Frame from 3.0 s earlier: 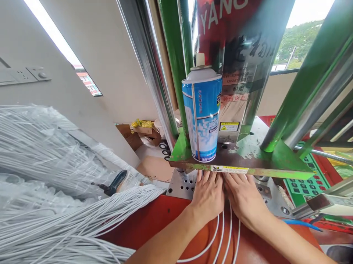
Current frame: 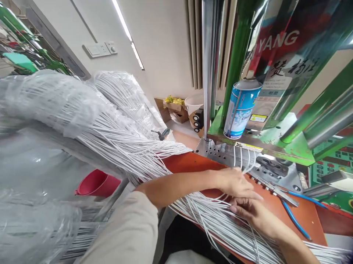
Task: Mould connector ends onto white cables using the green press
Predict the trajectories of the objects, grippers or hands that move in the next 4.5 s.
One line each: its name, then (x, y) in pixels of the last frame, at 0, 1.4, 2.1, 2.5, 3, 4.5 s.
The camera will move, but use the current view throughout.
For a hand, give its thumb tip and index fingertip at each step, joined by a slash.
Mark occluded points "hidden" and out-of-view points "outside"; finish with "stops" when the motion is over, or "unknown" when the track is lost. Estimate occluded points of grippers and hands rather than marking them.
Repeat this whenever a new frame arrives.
second bunch of four white cables: (234, 205) (271, 256) (259, 195) (243, 182) (244, 186) (237, 184)
steel connector holder bar with pins: (273, 190) (273, 190) (273, 190) (262, 180) (252, 180) (251, 179)
left hand: (255, 199)/(242, 193) outside (271, 193)/(266, 204) (255, 181)/(250, 187) (254, 189)/(250, 194) (243, 177)/(242, 186)

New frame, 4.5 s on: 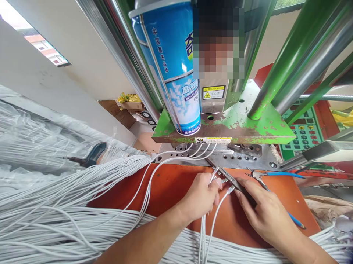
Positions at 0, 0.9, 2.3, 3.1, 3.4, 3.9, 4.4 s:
first bunch of four white cables: (200, 152) (200, 152) (200, 152) (200, 152) (200, 152) (200, 152) (203, 140)
steel connector holder bar with pins: (229, 178) (227, 178) (229, 176) (225, 179) (223, 180) (224, 184) (224, 184)
left hand: (219, 178)/(221, 189) (214, 173)/(215, 184) (208, 173)/(209, 182) (213, 181)/(209, 187) (213, 184)/(212, 191) (205, 156)/(195, 145) (198, 153)/(197, 141)
right hand: (239, 192)/(233, 186) (238, 194)/(231, 186) (244, 191)/(239, 182) (237, 196)/(230, 187) (237, 199)/(228, 189) (231, 134)/(229, 132) (216, 118)/(218, 111)

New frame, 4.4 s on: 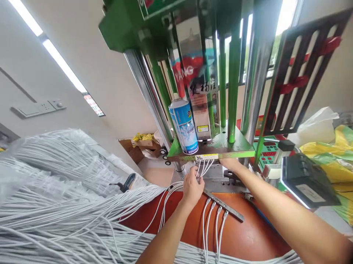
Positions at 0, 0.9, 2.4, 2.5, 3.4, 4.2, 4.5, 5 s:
first bunch of four white cables: (204, 168) (231, 216) (247, 235) (246, 238) hidden hidden hidden hidden
second bunch of four white cables: (214, 220) (214, 220) (214, 220) (214, 220) (218, 217) (219, 229) (221, 219) (212, 171)
steel connector holder bar with pins: (223, 206) (223, 206) (223, 206) (223, 206) (218, 199) (217, 201) (221, 193) hidden
second steel connector holder bar with pins: hidden (232, 187) (232, 197) stops
left hand: (201, 179)/(199, 169) (238, 224)/(245, 246) (238, 218)/(240, 218) (235, 218)/(238, 214) (232, 256)/(227, 220) (225, 215)/(225, 222) (237, 251)/(230, 245) (218, 175)/(214, 182)
right hand: (211, 153)/(212, 148) (247, 194)/(248, 200) unknown

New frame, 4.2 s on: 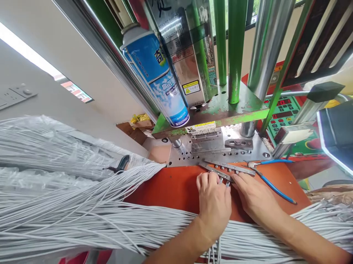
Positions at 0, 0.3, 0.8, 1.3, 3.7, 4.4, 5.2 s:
second bunch of four white cables: (220, 197) (222, 188) (209, 143) (211, 170) (201, 148) stops
third bunch of four white cables: hidden hidden hidden hidden outside (255, 236) (250, 224)
steel connector holder bar with pins: (217, 172) (221, 166) hidden hidden hidden hidden hidden
left hand: (226, 185)/(226, 192) (238, 220)/(230, 213) (217, 147)/(213, 155) (205, 145)/(207, 133) outside (234, 242)/(245, 232) (238, 227)/(231, 180)
right hand: (237, 184)/(232, 184) (240, 171)/(234, 168) unknown

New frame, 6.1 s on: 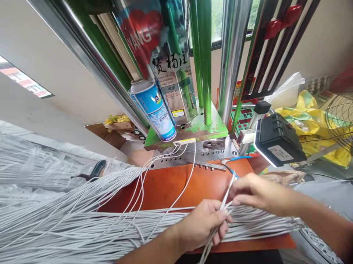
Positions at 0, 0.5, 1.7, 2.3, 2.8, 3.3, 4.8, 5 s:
third bunch of four white cables: (225, 202) (211, 186) (201, 182) (198, 182) (197, 181) (198, 184) stops
left hand: (229, 212)/(230, 223) (223, 183)/(221, 189) (208, 177)/(207, 182) (202, 168)/(202, 176) (202, 170)/(202, 178) (199, 164)/(198, 174) (191, 165)/(192, 175) (193, 165)/(193, 175)
right hand: (234, 196)/(237, 200) (215, 165)/(208, 166) (214, 175)/(215, 176) (215, 173)/(215, 172) (213, 177)/(214, 179) (215, 174)/(214, 173) (216, 174)/(214, 172) (214, 178)/(212, 177)

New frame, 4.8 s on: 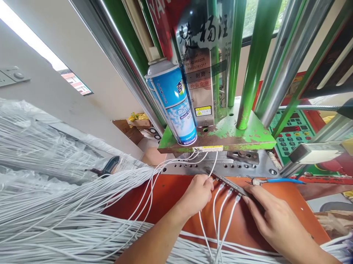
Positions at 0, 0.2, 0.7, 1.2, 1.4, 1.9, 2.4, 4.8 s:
second bunch of four white cables: (202, 158) (202, 158) (202, 158) (202, 158) (204, 157) (206, 151) (208, 158) hidden
third bunch of four white cables: (220, 204) (216, 205) (220, 208) (218, 211) (218, 211) (218, 211) (218, 211) (222, 173)
second steel connector holder bar with pins: (231, 185) (230, 189) (225, 188) (224, 189) (228, 193) (228, 193) (228, 193) (220, 143)
left hand: (211, 179)/(211, 191) (213, 178)/(212, 191) (217, 196)/(214, 203) (209, 173)/(202, 166) (211, 171)/(197, 153) (202, 167)/(198, 154) (216, 170)/(211, 157) (235, 214)/(229, 217)
right hand: (246, 199)/(243, 195) (244, 205)/(240, 201) (241, 202)/(237, 196) (239, 202)/(234, 196) (242, 193)/(236, 180) (213, 131)/(215, 127) (219, 131)/(222, 125) (237, 142)/(234, 148)

